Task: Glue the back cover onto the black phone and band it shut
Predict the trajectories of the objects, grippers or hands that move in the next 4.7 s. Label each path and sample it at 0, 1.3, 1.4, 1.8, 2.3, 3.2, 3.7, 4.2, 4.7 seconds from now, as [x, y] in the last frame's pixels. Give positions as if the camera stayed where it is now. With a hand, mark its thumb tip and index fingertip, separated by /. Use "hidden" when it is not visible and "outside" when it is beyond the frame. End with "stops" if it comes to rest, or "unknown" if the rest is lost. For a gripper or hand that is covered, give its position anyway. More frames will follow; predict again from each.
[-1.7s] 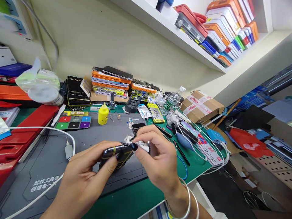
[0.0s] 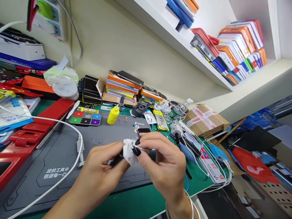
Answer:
black phone wrapped in yellow rubber bands: [118, 161] [124, 153] [126, 154] [134, 154] [131, 152] [129, 153] [123, 156] [124, 154] [122, 156]
crumpled white wipe: [130, 151] [153, 135] [152, 140] [153, 141] [158, 143] [146, 151] [138, 153] [139, 151] [137, 150]
left hand: [132, 153]/[134, 157] [120, 149]/[122, 142] [121, 147]/[123, 141] [143, 147]/[148, 145] [136, 143]/[135, 144] [132, 148]/[134, 146] [126, 151]/[127, 150] [126, 147]/[127, 146] [129, 146]/[128, 147]
right hand: [134, 146]/[132, 146] [159, 130]/[158, 126] [153, 137]/[154, 131] [158, 137]/[155, 137] [164, 133]/[160, 132] [146, 147]/[146, 145] [132, 150]/[134, 150] [138, 148]/[139, 144] [131, 150]/[133, 146]

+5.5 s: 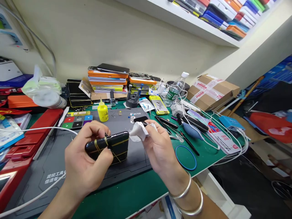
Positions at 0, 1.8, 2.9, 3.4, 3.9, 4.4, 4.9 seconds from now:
black phone wrapped in yellow rubber bands: [109, 148] [49, 187] hidden hidden [74, 175] [91, 161] [103, 157]
crumpled white wipe: [139, 131] [59, 174] [74, 162] [120, 152] [134, 163] [135, 163] [138, 166]
left hand: [105, 143]/[104, 140] [22, 196]/[25, 189] unknown
right hand: [140, 123]/[143, 122] [75, 162]/[66, 170] [86, 154]/[76, 159] [126, 143]/[124, 145] [138, 155]/[136, 157] [141, 155]/[137, 159] [142, 156]/[139, 160]

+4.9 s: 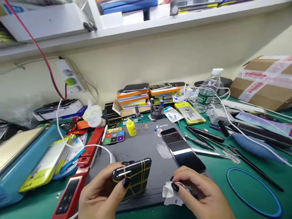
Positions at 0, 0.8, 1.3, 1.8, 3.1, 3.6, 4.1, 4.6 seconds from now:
black phone wrapped in yellow rubber bands: [132, 178] [109, 179] [112, 183] [119, 176] [111, 174] [112, 176] [117, 167] [123, 169]
crumpled white wipe: [172, 193] [112, 170] [107, 178] [127, 160] [114, 163] [112, 173] [109, 174] [150, 157]
left hand: [128, 176]/[122, 165] [120, 174]/[116, 170] [120, 180]/[114, 167] [121, 176]/[117, 165] [120, 170]/[115, 154] [120, 175]/[119, 162] [118, 176]/[117, 158] [118, 160]/[117, 146]
right hand: [174, 181]/[172, 186] [121, 161]/[117, 160] [115, 167]/[112, 170] [131, 152]/[133, 155] [111, 156]/[112, 160] [113, 162]/[111, 165] [110, 179]/[108, 183] [152, 147]/[155, 146]

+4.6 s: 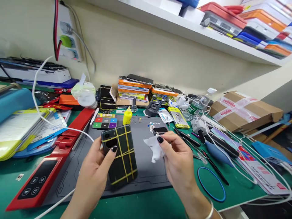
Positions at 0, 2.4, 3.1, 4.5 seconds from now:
black phone wrapped in yellow rubber bands: [120, 155] [150, 182] [152, 182] [146, 186]
left hand: [119, 146]/[113, 132] [139, 145]/[158, 148] [139, 143]/[164, 150] [136, 145]/[161, 158]
right hand: [158, 140]/[161, 139] [157, 174]/[130, 177] [161, 177]/[130, 180] [161, 170]/[132, 167]

